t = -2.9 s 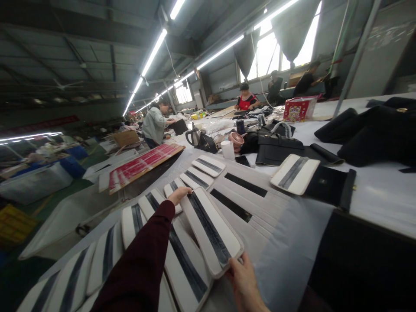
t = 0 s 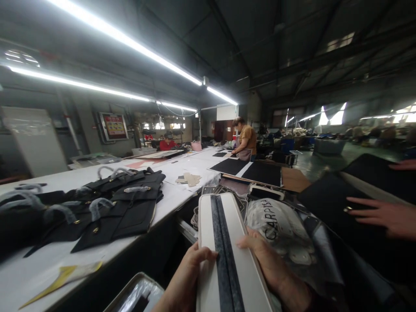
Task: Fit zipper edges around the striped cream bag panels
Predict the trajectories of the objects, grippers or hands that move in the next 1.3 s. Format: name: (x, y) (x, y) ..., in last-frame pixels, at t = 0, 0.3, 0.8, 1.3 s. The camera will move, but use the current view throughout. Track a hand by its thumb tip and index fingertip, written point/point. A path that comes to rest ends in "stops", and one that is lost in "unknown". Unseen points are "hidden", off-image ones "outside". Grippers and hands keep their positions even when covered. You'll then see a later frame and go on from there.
cream bag panel with dark stripe: (226, 256) (225, 245) (198, 243) (148, 239)
left hand: (218, 254)/(219, 240) (222, 249)/(220, 227) (192, 261)/(200, 239) (141, 268)/(146, 243)
right hand: (239, 243)/(228, 229) (237, 238)/(228, 223) (211, 245)/(198, 224) (172, 227)/(165, 218)

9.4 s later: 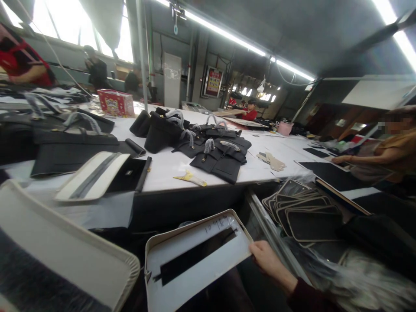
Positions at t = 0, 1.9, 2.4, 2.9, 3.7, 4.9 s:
cream bag panel with dark stripe: hidden (265, 209) (231, 205) (228, 210) (224, 217) (208, 247)
black bag body with cream zipper edge: (196, 258) outside outside outside outside (207, 261)

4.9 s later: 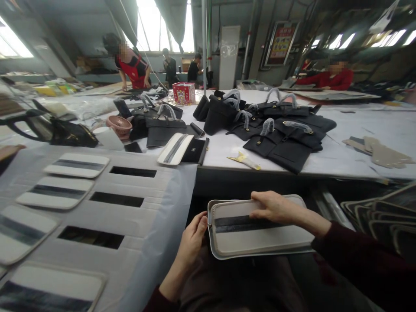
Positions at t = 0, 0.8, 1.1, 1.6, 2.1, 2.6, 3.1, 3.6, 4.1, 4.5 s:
cream bag panel with dark stripe: (260, 224) (267, 225) (268, 223) (271, 222) (271, 222) (270, 222) stops
black bag body with cream zipper edge: (259, 234) (264, 230) stops
left hand: (205, 216)/(209, 213) (212, 225)/(218, 213) (214, 223)/(213, 222) (210, 223)/(211, 234) (214, 222)/(217, 230) (208, 221)/(213, 219) (206, 224)/(210, 222) (208, 224)/(210, 223) (207, 224)/(207, 224) (214, 223)/(213, 224)
right hand: (252, 213)/(258, 208) (247, 218)/(242, 217) (238, 238)/(228, 220) (236, 240)/(228, 222) (235, 239)/(226, 219) (236, 236)/(222, 232) (228, 240)/(220, 234) (226, 239)/(216, 227) stops

